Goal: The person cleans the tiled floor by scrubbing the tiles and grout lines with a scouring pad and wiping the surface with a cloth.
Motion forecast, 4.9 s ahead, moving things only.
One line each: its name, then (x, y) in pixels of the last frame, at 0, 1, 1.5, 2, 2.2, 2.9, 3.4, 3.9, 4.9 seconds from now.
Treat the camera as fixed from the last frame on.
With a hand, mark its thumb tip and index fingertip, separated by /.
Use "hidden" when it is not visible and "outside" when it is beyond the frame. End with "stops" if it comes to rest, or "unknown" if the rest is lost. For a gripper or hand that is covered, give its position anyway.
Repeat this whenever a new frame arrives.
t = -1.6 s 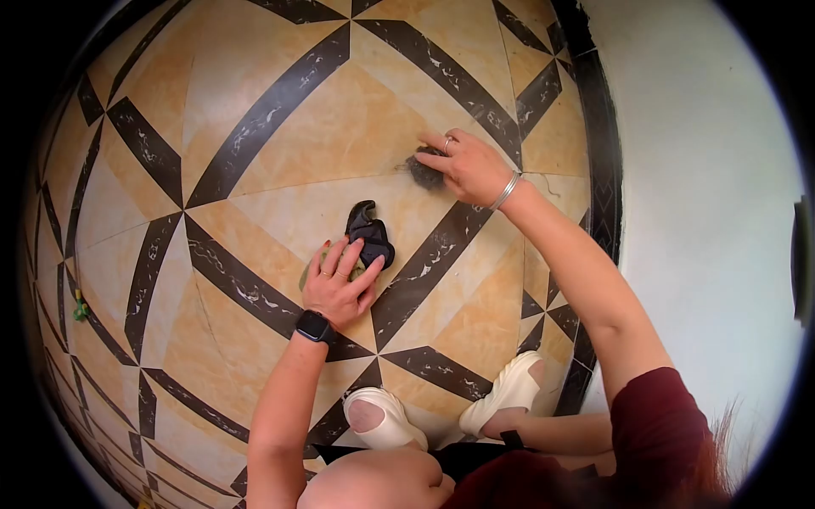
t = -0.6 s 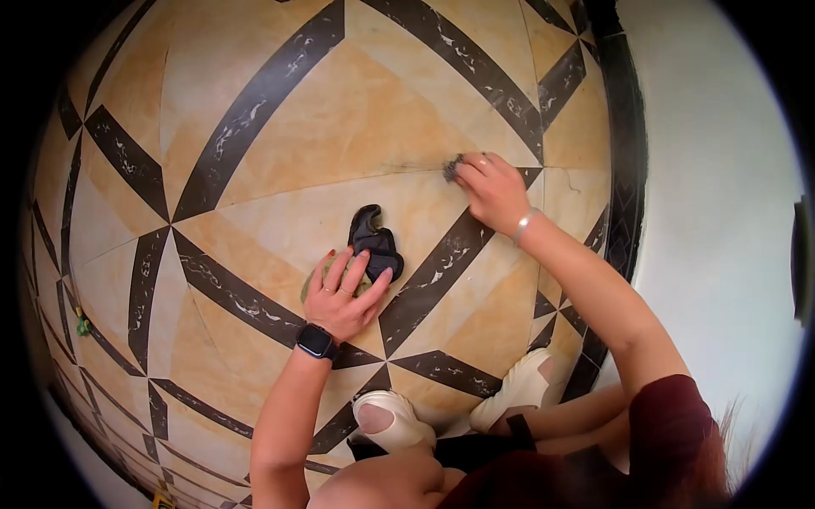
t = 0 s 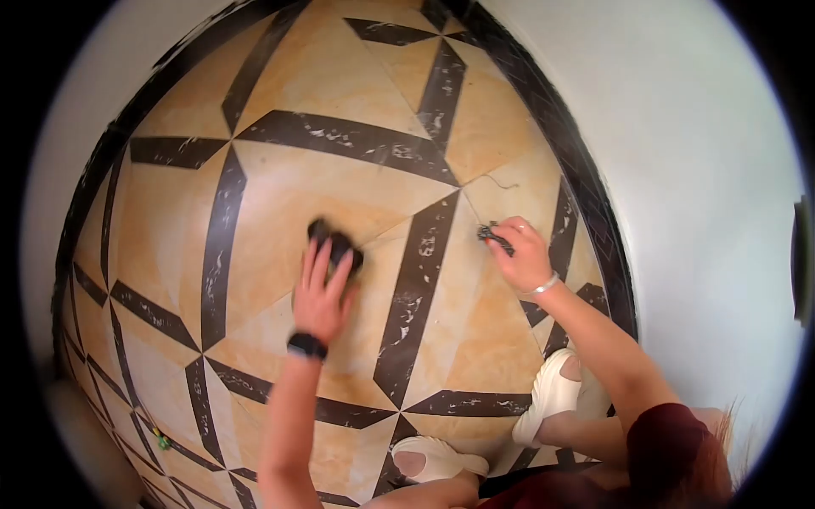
dark gray and green cloth: (334, 252) (471, 150) (592, 283) (541, 208) (491, 131) (415, 23) (406, 28) outside (404, 12)
steel wool scouring pad: (494, 238) (645, 378) (603, 367) (602, 343) (601, 334) (426, 138) (393, 116) stops
left hand: (350, 281)/(347, 251) (473, 180)/(489, 164) (582, 294)/(593, 294) (528, 216)/(542, 207) (478, 143)/(492, 136) (403, 46)/(422, 35) (397, 8)/(398, 9) outside outside/(409, 20)
right hand: (488, 243)/(489, 234) (641, 384)/(644, 376) (599, 374)/(603, 364) (607, 347)/(610, 338) (606, 340)/(609, 331) (428, 158)/(430, 138) (430, 20)/(438, 30) (470, 19)/(463, 6) outside

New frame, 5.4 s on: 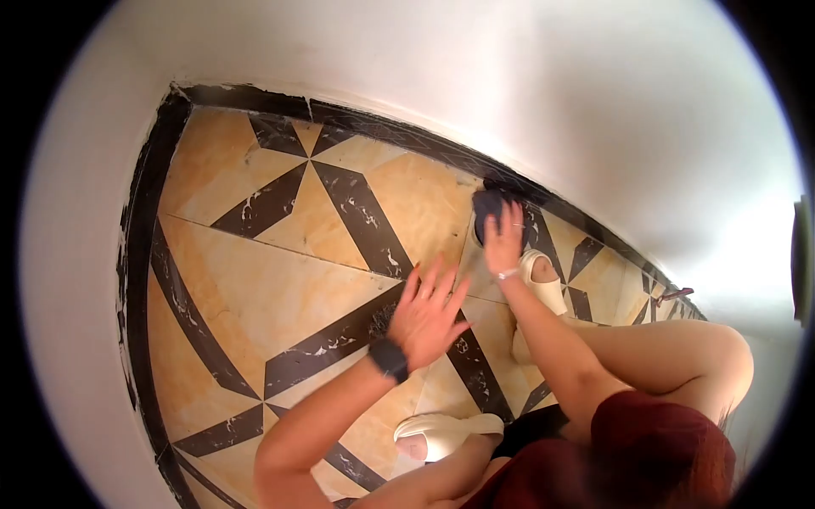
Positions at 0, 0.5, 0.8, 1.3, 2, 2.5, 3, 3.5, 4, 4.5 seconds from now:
dark gray and green cloth: (498, 216) (273, 148) (456, 217) (250, 245) (249, 245) (249, 245) (249, 244) (248, 245) (248, 246) (307, 289)
steel wool scouring pad: (373, 319) (362, 306) (311, 286) (230, 264) (449, 232) (448, 245) (477, 188) (455, 172) (466, 179) (484, 217)
left hand: (464, 318)/(459, 277) (365, 327)/(361, 304) (322, 299)/(305, 281) (223, 264)/(208, 252) (273, 246)/(257, 220) (272, 249)/(260, 224) (270, 246)/(260, 221) (272, 249)/(260, 224) (270, 249)/(258, 223) (325, 307)/(325, 292)
right hand: (490, 217)/(504, 200) (259, 173)/(244, 158) (440, 258)/(433, 235) (243, 262)/(236, 243) (455, 247)/(454, 233) (466, 248)/(450, 242) (475, 204)/(472, 186) (466, 200)/(458, 184) (454, 194)/(454, 186) (480, 245)/(478, 235)

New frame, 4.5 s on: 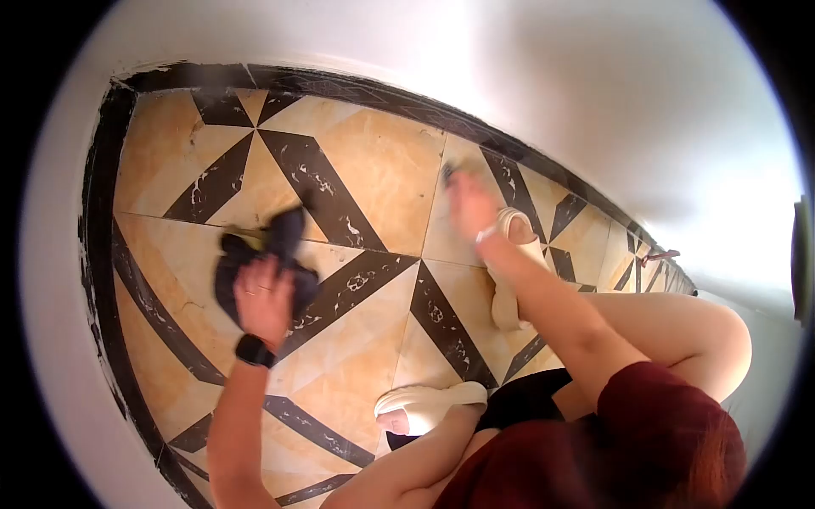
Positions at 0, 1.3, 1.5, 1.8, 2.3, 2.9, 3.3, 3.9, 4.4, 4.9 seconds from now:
dark gray and green cloth: (265, 270) (320, 306) (219, 249) (306, 319) (337, 341) (299, 312) (273, 294) (275, 334) (150, 336) (387, 221)
steel wool scouring pad: (452, 176) (349, 240) (321, 226) (370, 268) (324, 245) (243, 211) (196, 237) (273, 228) (367, 270) (502, 195)
left hand: (286, 287)/(284, 270) (331, 326)/(339, 306) (237, 269)/(241, 247) (312, 327)/(313, 311) (349, 356)/(357, 339) (325, 328)/(318, 307) (299, 308)/(293, 294) (303, 364)/(302, 348) (155, 343)/(145, 328) (369, 248)/(379, 218)
right hand: (450, 206)/(447, 194) (375, 252)/(349, 241) (330, 234)/(315, 225) (374, 270)/(351, 265) (338, 245)/(314, 248) (272, 213)/(256, 210) (219, 234)/(204, 233) (264, 241)/(261, 220) (364, 275)/(365, 255) (492, 189)/(502, 181)

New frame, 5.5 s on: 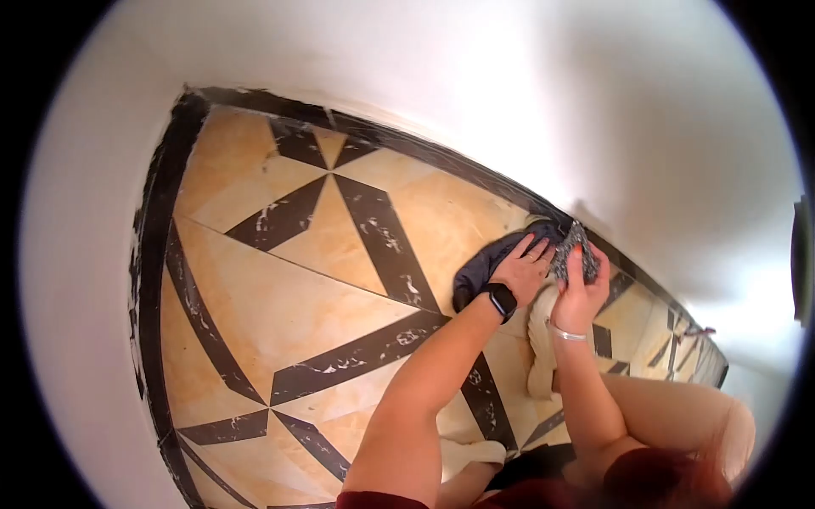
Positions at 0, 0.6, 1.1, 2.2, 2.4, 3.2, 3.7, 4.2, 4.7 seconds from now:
dark gray and green cloth: (507, 263) (208, 247) (267, 315) (266, 320) (265, 320) (306, 318) (220, 162) (183, 332) (230, 346)
steel wool scouring pad: (574, 256) (373, 242) (266, 170) (225, 226) (237, 238) (226, 238) (320, 195) (327, 226) (235, 172)
left hand: (531, 279)/(542, 257) (225, 245)/(215, 220) (292, 337)/(281, 313) (291, 336)/(281, 316) (291, 337)/(281, 316) (340, 335)/(343, 313) (238, 142)/(234, 123) (180, 326)/(169, 317) (249, 357)/(228, 339)
right hand: (576, 249)/(582, 245) (366, 247)/(374, 224) (277, 176)/(270, 166) (241, 230)/(227, 223) (242, 235)/(227, 235) (224, 244)/(218, 231) (311, 201)/(313, 185) (327, 230)/(324, 211) (259, 183)/(248, 175)

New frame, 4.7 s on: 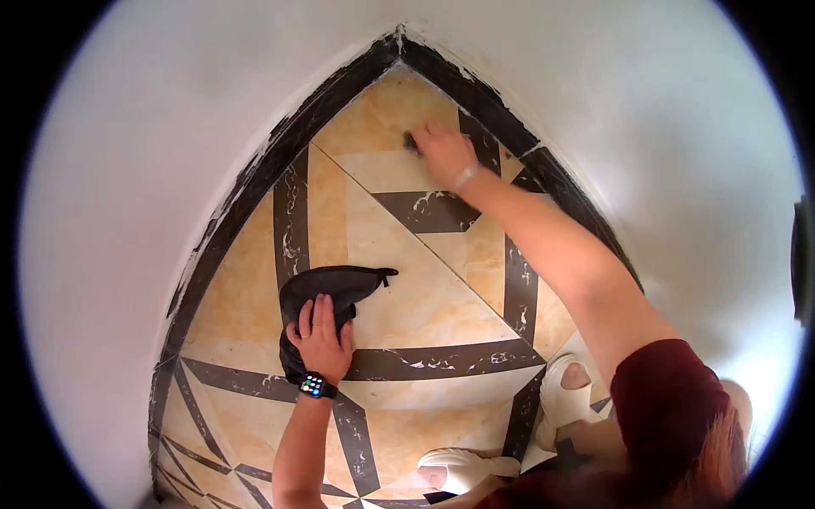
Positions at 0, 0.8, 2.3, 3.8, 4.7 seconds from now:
dark gray and green cloth: (323, 308) (324, 309) (382, 362) (326, 194) (388, 253)
steel wool scouring pad: (413, 141) (327, 169) (476, 308) (591, 294) (572, 251)
left hand: (340, 326)/(326, 300) (343, 321)/(332, 298) (383, 376)/(382, 359) (334, 184)/(324, 162) (396, 276)/(400, 250)
right hand: (432, 165)/(424, 152) (355, 189)/(340, 179) (495, 311)/(475, 303) (585, 305)/(589, 302) (573, 260)/(575, 258)

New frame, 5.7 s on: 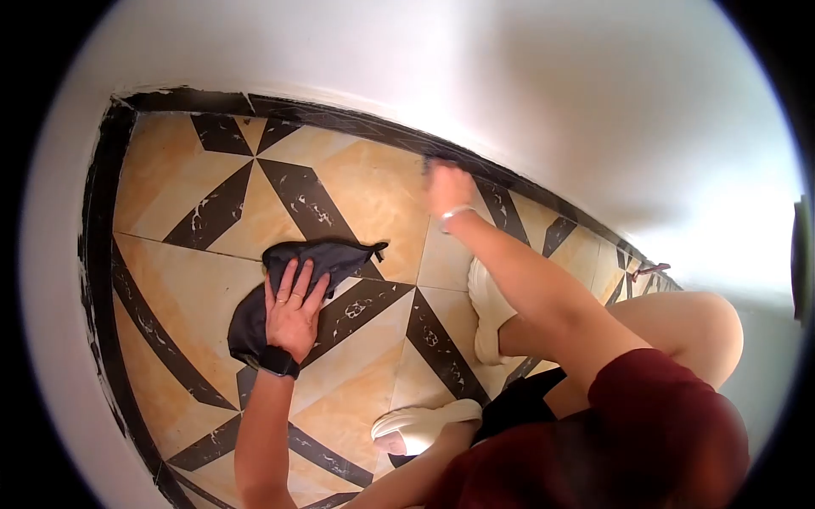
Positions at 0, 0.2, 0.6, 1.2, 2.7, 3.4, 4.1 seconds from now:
dark gray and green cloth: (295, 290) (295, 289) (419, 239) (231, 166) (207, 410) (340, 387) (232, 442)
steel wool scouring pad: (434, 167) (370, 167) (318, 183) (482, 191) (399, 393) (384, 317) (286, 410)
left hand: (315, 303)/(322, 279) (316, 302)/(321, 279) (437, 246)/(455, 226) (255, 160)/(255, 141) (227, 411)/(210, 398) (356, 391)/(356, 374) (247, 436)/(230, 430)
right hand: (411, 182)/(416, 178) (389, 184)/(393, 177) (324, 186)/(329, 180) (482, 192)/(486, 184) (404, 379)/(402, 379) (390, 324)/(385, 316) (294, 403)/(283, 407)

